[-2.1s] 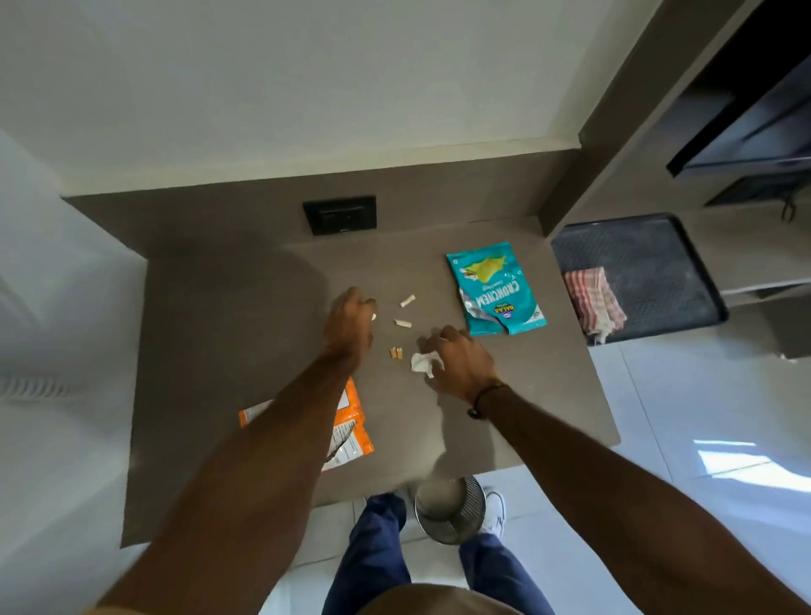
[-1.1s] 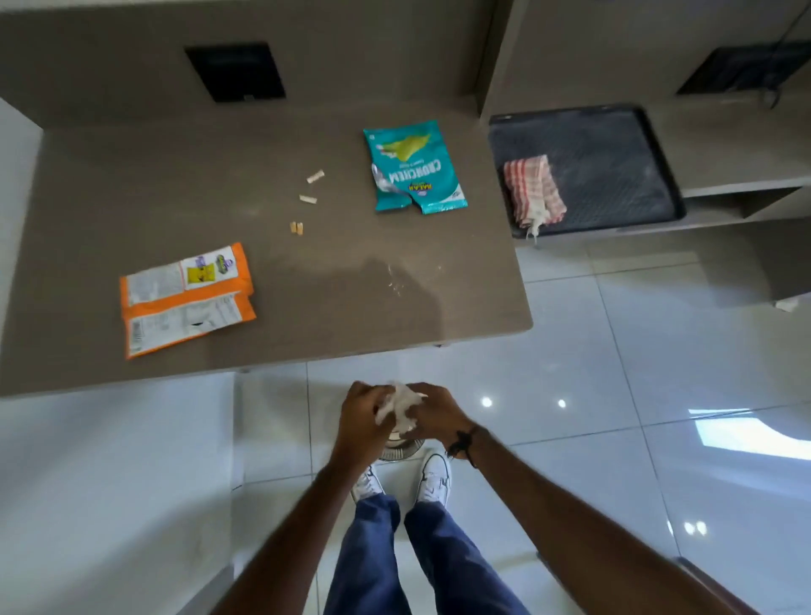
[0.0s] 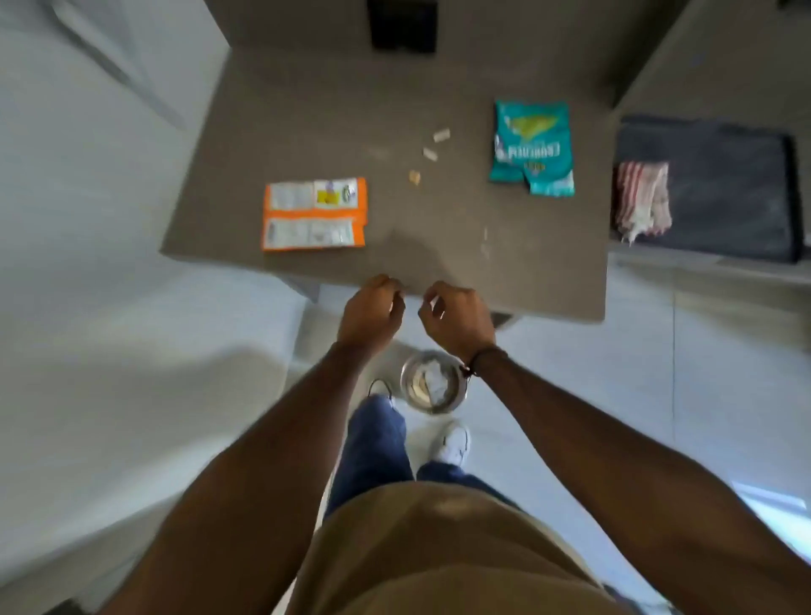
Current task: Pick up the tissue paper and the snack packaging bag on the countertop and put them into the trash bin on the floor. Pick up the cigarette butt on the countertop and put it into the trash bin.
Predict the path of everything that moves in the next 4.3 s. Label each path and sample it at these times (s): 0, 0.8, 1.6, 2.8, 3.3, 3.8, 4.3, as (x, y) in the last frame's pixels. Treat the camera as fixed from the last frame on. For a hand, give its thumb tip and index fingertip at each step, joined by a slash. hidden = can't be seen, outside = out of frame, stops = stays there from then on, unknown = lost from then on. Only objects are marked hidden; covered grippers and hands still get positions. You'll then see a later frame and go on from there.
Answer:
orange snack bag: (314, 214) (316, 216) (391, 296) (411, 400) (403, 396) stops
teal snack bag: (533, 148) (519, 157) (452, 244) (434, 389) stops
left hand: (390, 289)/(394, 290) (329, 216)/(329, 207) (395, 239)/(407, 232) (412, 387)/(411, 385) (408, 379)/(409, 382) (401, 239)/(403, 233) (418, 170)/(417, 169)
right hand: (429, 299)/(427, 297) (541, 170)/(557, 156) (502, 266)/(483, 266) (445, 393)/(455, 389) (464, 387)/(466, 382) (454, 227)/(452, 213) (432, 152)/(425, 136)

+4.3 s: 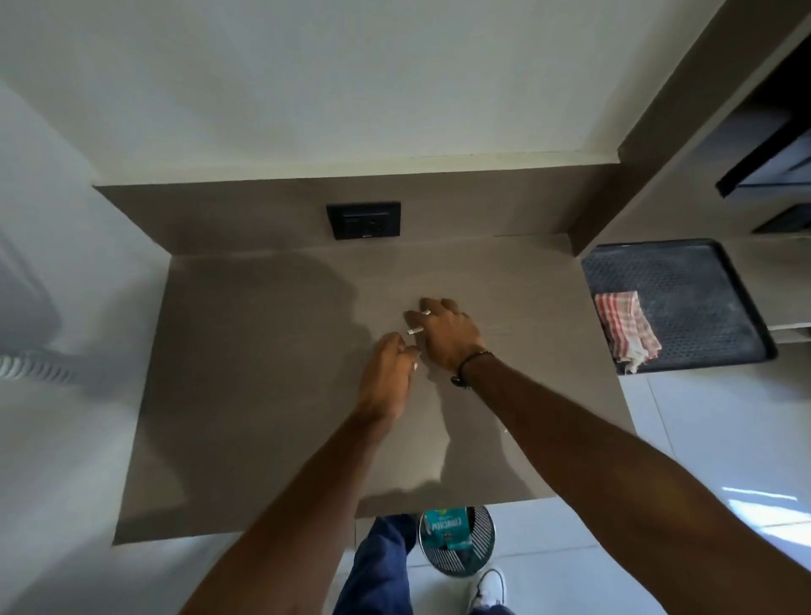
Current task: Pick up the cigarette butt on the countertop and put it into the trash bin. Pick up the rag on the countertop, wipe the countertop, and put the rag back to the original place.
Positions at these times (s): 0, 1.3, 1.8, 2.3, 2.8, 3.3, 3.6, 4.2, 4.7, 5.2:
orange cigarette butts: (405, 351) (481, 567) (460, 547) hidden hidden hidden hidden hidden hidden hidden
red and white striped rag: (627, 327) (627, 327) (627, 327) (627, 327) (627, 327) (618, 321) (610, 318) (567, 322) stops
left hand: (416, 359)/(411, 353) (483, 563)/(499, 564) (455, 549)/(462, 545) (483, 583)/(485, 576) (598, 473)/(603, 473) (643, 343)/(638, 333) (646, 335)/(633, 331) (592, 351)/(579, 340) (542, 532)/(553, 530) (441, 550)/(437, 545)
right hand: (424, 336)/(411, 316) (505, 572)/(492, 563) (487, 560)/(481, 545) (545, 596)/(532, 586) (669, 506)/(653, 494) (674, 344)/(682, 334) (647, 332)/(645, 329) (615, 346)/(611, 333) (586, 541)/(594, 547) (492, 547)/(505, 540)

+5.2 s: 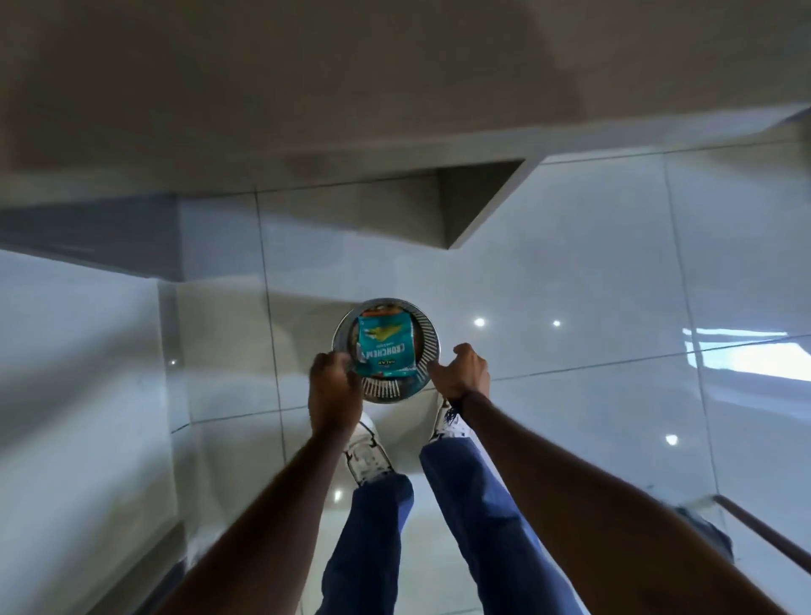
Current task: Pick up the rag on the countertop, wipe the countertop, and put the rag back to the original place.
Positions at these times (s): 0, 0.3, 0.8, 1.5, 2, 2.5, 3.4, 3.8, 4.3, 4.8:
red and white striped rag: outside outside outside outside outside outside outside (308, 147) outside outside
round metal trash bin: (385, 350) (385, 351) (405, 478) (374, 405) (393, 345) (401, 322) (335, 328) (315, 314) (213, 316) (98, 337)
left hand: (353, 369)/(349, 363) (345, 373)/(335, 369) (328, 493)/(310, 462) (289, 456)/(280, 443) (297, 369)/(315, 369) (313, 356)/(313, 351) (226, 397)/(233, 375) (237, 391)/(228, 360) (88, 354)/(119, 346) outside/(1, 340)
right hand: (431, 363)/(453, 355) (433, 366)/(432, 364) (517, 486)/(519, 477) unknown

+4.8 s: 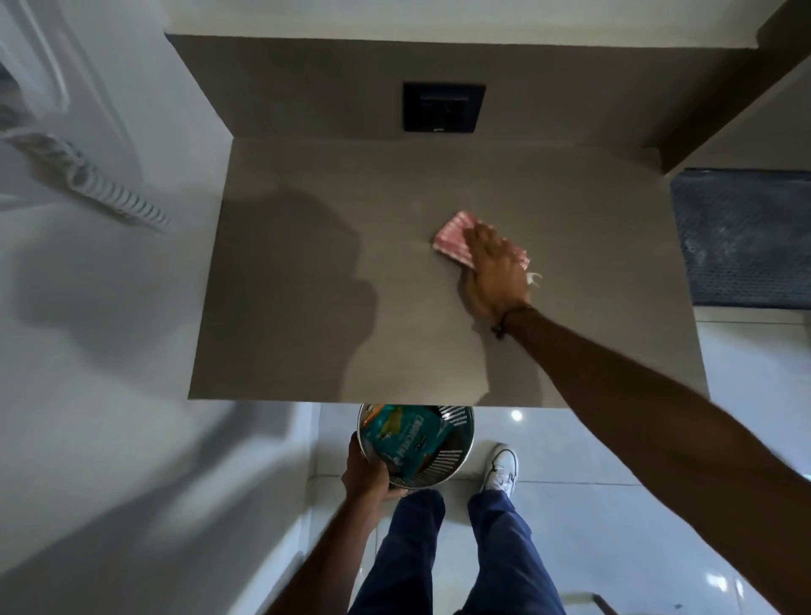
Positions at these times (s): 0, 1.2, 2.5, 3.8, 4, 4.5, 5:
red and white striped rag: (466, 242) (415, 357) (605, 327) (605, 327) (605, 327) (604, 326) (669, 254)
round metal trash bin: (416, 441) (419, 451) (531, 477) (500, 449) stops
left hand: (375, 442)/(380, 437) (389, 470)/(384, 466) (527, 504)/(511, 497) (497, 477)/(489, 461) (521, 489)/(517, 468) (629, 368)/(619, 346) (692, 276)/(697, 252)
right hand: (475, 274)/(475, 233) (435, 391)/(410, 357) (661, 438)/(663, 450) (541, 477)/(536, 472) (570, 489)/(561, 479) (687, 386)/(686, 373) (734, 268)/(732, 259)

